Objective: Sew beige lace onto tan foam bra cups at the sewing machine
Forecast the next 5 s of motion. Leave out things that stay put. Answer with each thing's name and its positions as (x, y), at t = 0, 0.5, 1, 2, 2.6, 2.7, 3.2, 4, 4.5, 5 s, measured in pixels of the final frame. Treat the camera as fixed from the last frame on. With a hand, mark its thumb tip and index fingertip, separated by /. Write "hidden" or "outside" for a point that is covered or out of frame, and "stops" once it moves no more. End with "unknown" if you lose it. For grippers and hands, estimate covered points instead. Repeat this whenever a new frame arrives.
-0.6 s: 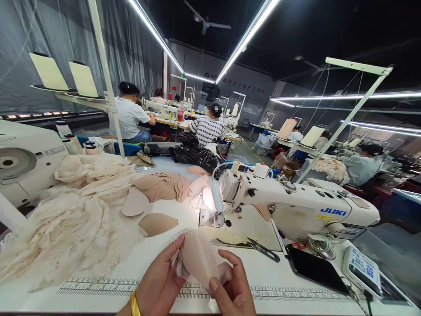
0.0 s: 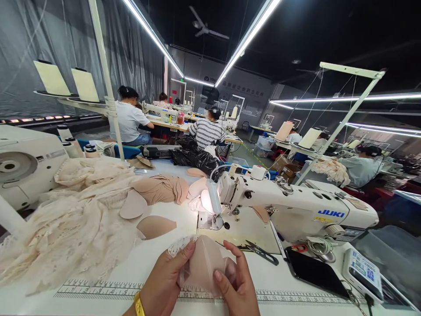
lace-covered foam bra cup: (204, 265) (208, 259) (210, 256) (210, 245) (214, 240) (214, 238) (210, 233) (215, 229) (214, 226) (208, 220)
left hand: (202, 244)/(202, 239) (207, 237)/(209, 240) (191, 255)/(199, 266) (198, 246)/(203, 251) (199, 233)/(204, 239) (199, 231)/(205, 236) (199, 227)/(199, 231) (208, 222)/(208, 230) (209, 228)/(207, 232) (201, 248)/(211, 237)
right hand: (219, 267)/(225, 243) (216, 268)/(225, 243) (218, 236)/(215, 242) (226, 230)/(216, 229) (227, 231)/(216, 229) (226, 231)/(216, 231) (222, 238)/(214, 241) (232, 226)/(222, 224) (232, 226)/(223, 222) (228, 233)/(221, 236)

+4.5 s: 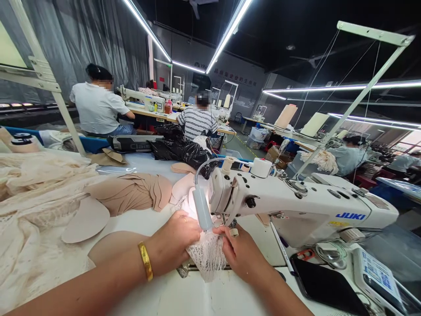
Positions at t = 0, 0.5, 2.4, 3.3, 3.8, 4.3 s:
lace-covered foam bra cup: (203, 241) (195, 232) (200, 237) (196, 225) (194, 217) (194, 216)
left hand: (196, 245)/(193, 250) (185, 275)/(199, 257) (186, 244)/(194, 250) (192, 243)/(191, 254) (191, 218)/(193, 225) (170, 191)/(170, 193)
right hand: (227, 238)/(214, 233) (221, 248)/(212, 253) (226, 235)/(215, 232) (221, 248)/(209, 249) (222, 246)/(208, 242) (222, 245)/(208, 242)

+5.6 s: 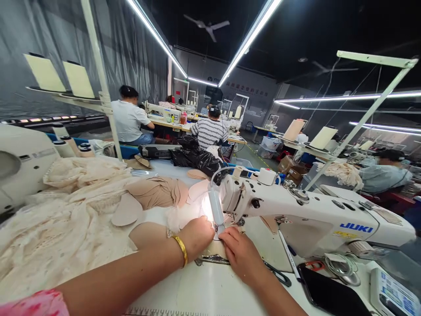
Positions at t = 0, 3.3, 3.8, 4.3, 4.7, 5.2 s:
lace-covered foam bra cup: (196, 213) (200, 193) stops
beige lace piece: hidden (72, 170) (106, 201) (151, 240) (196, 281) (171, 305)
black thread snips: hidden hidden (245, 257) (258, 261) (249, 278) (198, 301)
left hand: (203, 238)/(205, 246) (87, 183)/(81, 175) unknown

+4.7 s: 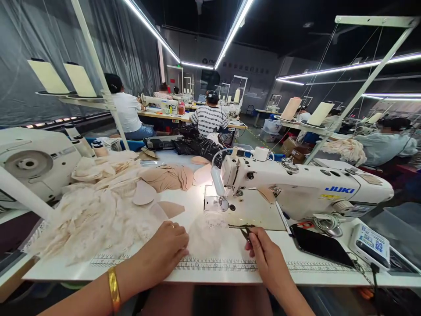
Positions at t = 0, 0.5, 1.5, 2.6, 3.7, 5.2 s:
beige lace piece: (205, 237) (187, 249) (209, 258) (205, 248) (207, 219) (209, 208)
tan foam bra cup: (170, 209) (170, 209) (170, 209) hidden (209, 219) (214, 205)
black thread snips: (246, 233) (206, 243) (270, 227) stops
left hand: (189, 249)/(182, 255) (202, 247)/(202, 219) (203, 252)/(202, 250) (179, 192)/(178, 196) unknown
right hand: (250, 235)/(246, 240) (210, 242)/(210, 251) (223, 252)/(215, 248) (221, 221)/(221, 216) (221, 212)/(214, 203) (227, 215)/(218, 213)

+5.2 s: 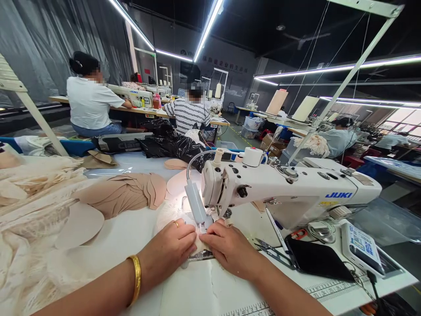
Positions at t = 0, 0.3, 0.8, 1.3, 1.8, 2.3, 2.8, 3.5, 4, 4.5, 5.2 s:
beige lace piece: (187, 235) (187, 225) (188, 222) (187, 220) (174, 275) (183, 304) (184, 312) (201, 296) (191, 303) (193, 302) (208, 315)
tan foam bra cup: (192, 235) (191, 227) (191, 222) (187, 218) (174, 283) outside outside outside outside outside (205, 315)
left hand: (194, 239)/(189, 251) (197, 232)/(195, 238) (198, 230)/(197, 232) (192, 219)/(193, 224) outside/(194, 304) (163, 270)/(171, 265) (176, 301)/(179, 268) (190, 315)/(199, 271) (179, 271)/(190, 260) (180, 268)/(192, 261) outside
right hand: (212, 241)/(199, 241) (213, 238)/(202, 234) (215, 239)/(203, 237) (214, 238)/(202, 235) (183, 276)/(192, 248) outside outside/(213, 280) (236, 280)/(231, 266) (214, 309)/(217, 255) (214, 311)/(222, 257) (214, 263)/(204, 271)

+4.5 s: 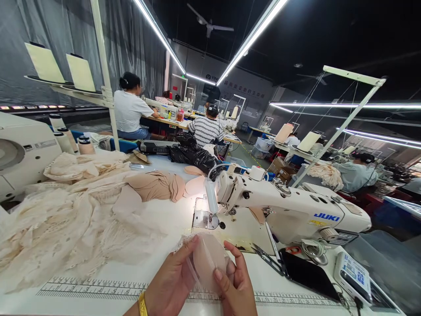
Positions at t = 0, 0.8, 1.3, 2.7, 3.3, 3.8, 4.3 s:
beige lace piece: (204, 261) (215, 266) (213, 257) (213, 252) (211, 241) (211, 236) (213, 229)
tan foam bra cup: (209, 261) (214, 261) (209, 239) (209, 235) (208, 227) (209, 227) (210, 223)
left hand: (200, 235)/(206, 236) (204, 264)/(201, 260) (201, 250)/(200, 255) (195, 245)/(202, 253) (190, 233)/(196, 237) unknown
right hand: (219, 266)/(225, 243) (219, 244)/(213, 246) (221, 234)/(211, 233) (224, 231)/(216, 233) (224, 234)/(218, 242) (228, 231)/(218, 229) (229, 224)/(221, 219)

